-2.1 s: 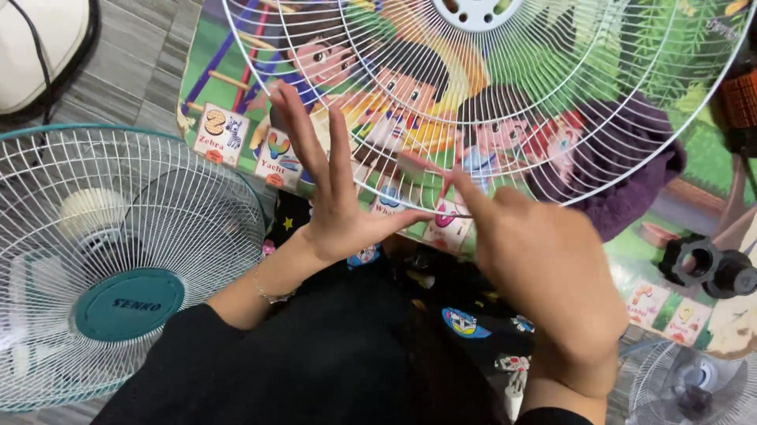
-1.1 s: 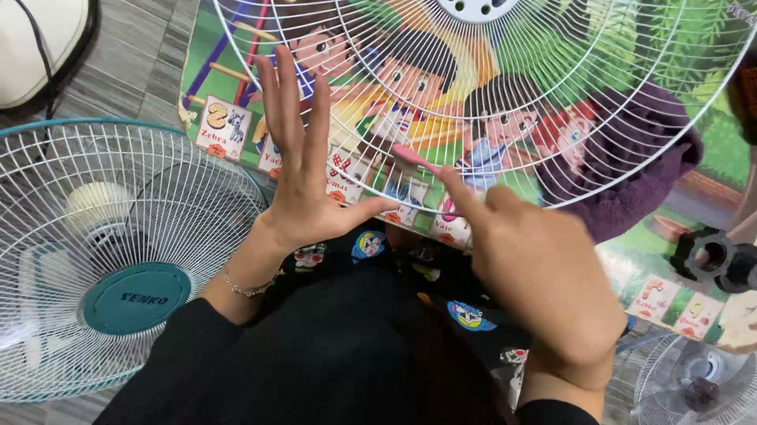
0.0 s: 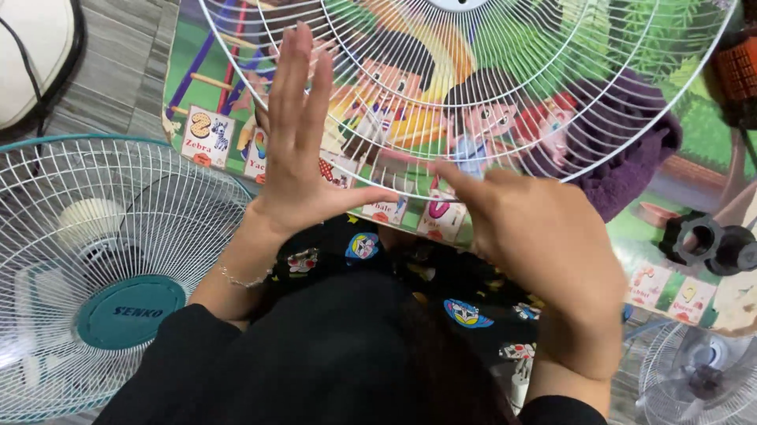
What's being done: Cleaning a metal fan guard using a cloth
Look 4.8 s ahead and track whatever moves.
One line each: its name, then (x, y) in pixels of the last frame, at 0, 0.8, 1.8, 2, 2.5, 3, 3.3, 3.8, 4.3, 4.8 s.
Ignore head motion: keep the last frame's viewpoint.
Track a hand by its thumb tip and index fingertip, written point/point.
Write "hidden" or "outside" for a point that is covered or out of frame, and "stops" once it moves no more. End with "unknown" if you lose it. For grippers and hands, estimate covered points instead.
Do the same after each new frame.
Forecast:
white wire fan guard: (461, 5) outside (456, 23) (455, 11) (458, 4) (447, 18) (442, 23) (439, 12) (434, 7) outside
pink toothbrush: (423, 163) (414, 187) (435, 161) (418, 187) (426, 181) (455, 152) (441, 157) (426, 179) (441, 167) (443, 177)
left hand: (412, 193)/(327, 66) (440, 198)/(358, 80) (433, 197)/(345, 123) (416, 195)/(316, 111) (417, 175)/(344, 130) (421, 181)/(329, 95) (403, 172)/(315, 113) (389, 175)/(364, 155) (404, 181)/(395, 178) (401, 223)/(387, 219)
right hand: (476, 207)/(444, 160) (476, 245)/(431, 182) (489, 200)/(454, 157) (475, 236)/(437, 178) (479, 237)/(445, 173) (491, 193)/(475, 149) (482, 194)/(460, 150) (478, 208)/(441, 175) (501, 215)/(452, 163) (513, 219)/(463, 174)

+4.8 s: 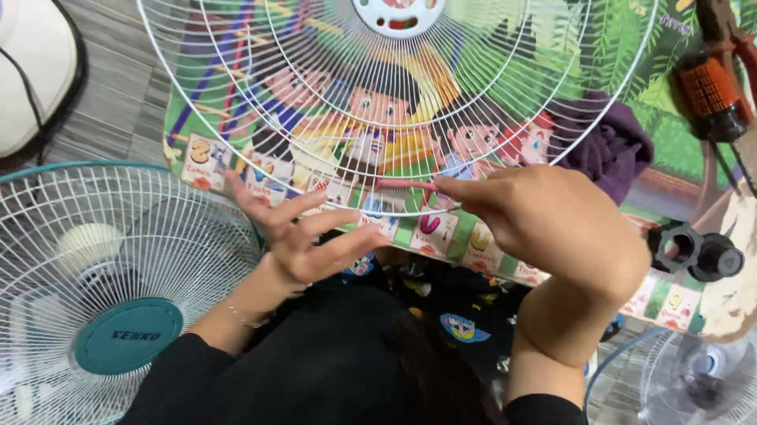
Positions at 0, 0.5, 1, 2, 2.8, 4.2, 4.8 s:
white wire fan guard: (399, 7) outside outside outside outside (410, 2) (421, 5)
pink toothbrush: (426, 185) (426, 215) (431, 190) (420, 208) (430, 180) (450, 219) (455, 229)
left hand: (390, 231)/(376, 226) (379, 222)/(366, 211) (386, 230)/(374, 212) (344, 209)/(307, 208) (345, 221)/(322, 216) (375, 218)/(362, 223) (370, 219)/(369, 223)
right hand: (493, 222)/(445, 182) (498, 261)/(439, 209) (500, 213)/(449, 185) (483, 238)/(434, 203) (480, 195)/(450, 181) (515, 240)/(468, 218) (517, 252)/(475, 223)

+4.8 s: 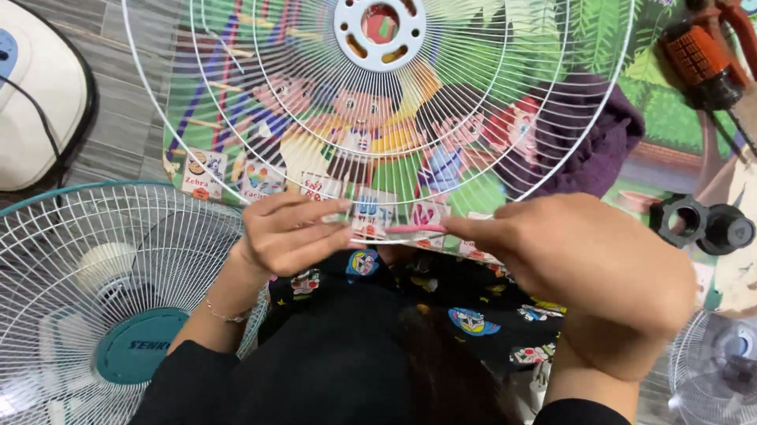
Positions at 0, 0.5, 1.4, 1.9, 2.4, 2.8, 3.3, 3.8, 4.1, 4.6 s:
pink toothbrush: (434, 229) (453, 205) (425, 219) (419, 202) (417, 229) (413, 236) (422, 221) (420, 220) (428, 208) (415, 232)
left hand: (354, 227)/(352, 230) (393, 249)/(388, 245) (362, 226)/(357, 224) (370, 228)/(360, 231) (362, 237)/(342, 231) (372, 234)/(365, 236) (381, 245)/(373, 238) (384, 241)/(376, 239) (370, 233)/(353, 237) (348, 235)/(337, 239)
right hand: (494, 248)/(453, 223) (515, 213)/(478, 206) (488, 246)/(448, 219) (486, 241)/(440, 192) (480, 258)/(438, 227) (474, 263)/(431, 238) (464, 243)/(446, 221) (483, 253)/(442, 216) (489, 230)/(453, 209) (477, 281)/(433, 229)

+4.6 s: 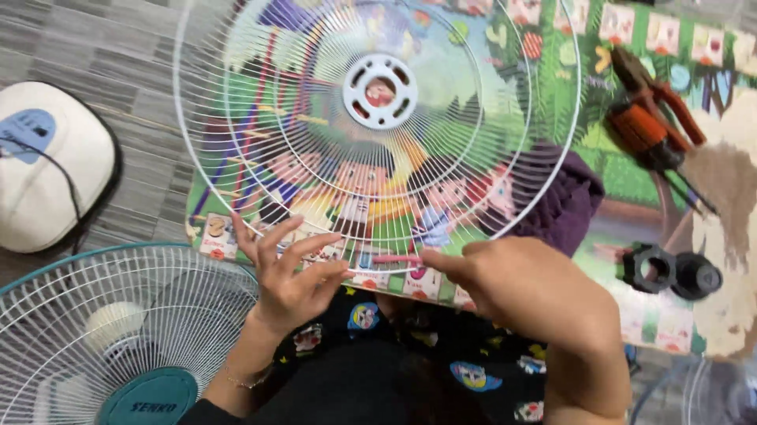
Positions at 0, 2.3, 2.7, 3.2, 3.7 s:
white wire fan guard: (380, 92) (350, 122) (377, 80) (357, 78) (375, 77)
pink toothbrush: (413, 259) (446, 242) (437, 226) (384, 234) (526, 160)
left hand: (353, 263)/(342, 267) (386, 277)/(392, 251) (380, 254)/(375, 224) (315, 227)/(300, 220) (374, 243)/(375, 239)
right hand: (471, 303)/(428, 256) (474, 247)/(464, 239) (486, 252)/(456, 226) (428, 264)/(399, 234) (554, 213)/(541, 172)

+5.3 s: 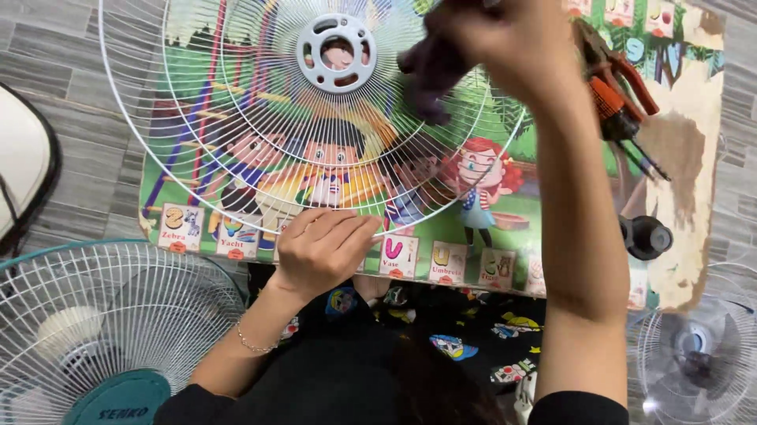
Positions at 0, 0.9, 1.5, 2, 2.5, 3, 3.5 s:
white wire fan guard: (336, 53) (325, 47) (338, 55) (341, 57) (351, 61) (345, 57) (352, 70)
purple cloth: (435, 68) (363, 84) (345, 72) (371, 143) (367, 129) (355, 140) (395, 170)
left hand: (376, 222)/(378, 216) (371, 225)/(364, 220) (383, 230)/(375, 233) (429, 225)/(422, 232) (451, 277)/(438, 251) (265, 222)/(258, 210) (373, 256)/(377, 262)
right hand: (432, 50)/outside (384, 94)/(348, 80) (363, 89)/(321, 68) (392, 147)/(348, 143) (362, 173)/(321, 164) (349, 109)/(301, 121) (393, 171)/(350, 181)

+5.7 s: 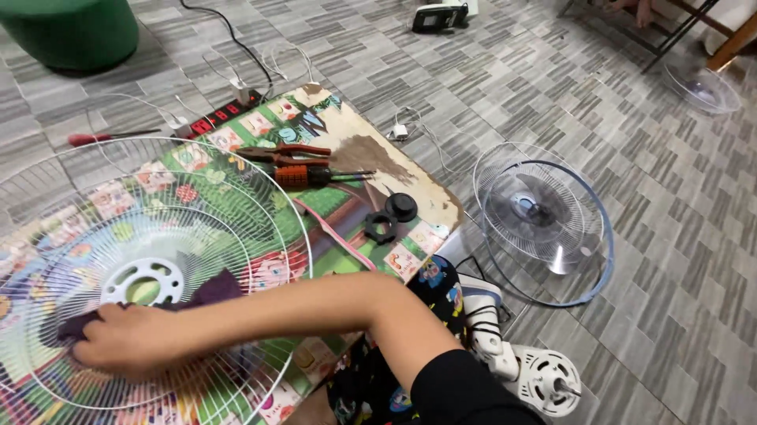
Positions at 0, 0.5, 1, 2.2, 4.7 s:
white wire fan guard: hidden hidden (187, 286) (105, 353) (187, 304)
purple cloth: (160, 311) (172, 312) (234, 318) (149, 394) (136, 331)
right hand: (102, 361)/(94, 347) (128, 348)/(110, 341) (211, 384)/(200, 384) outside (74, 380)/(73, 387)

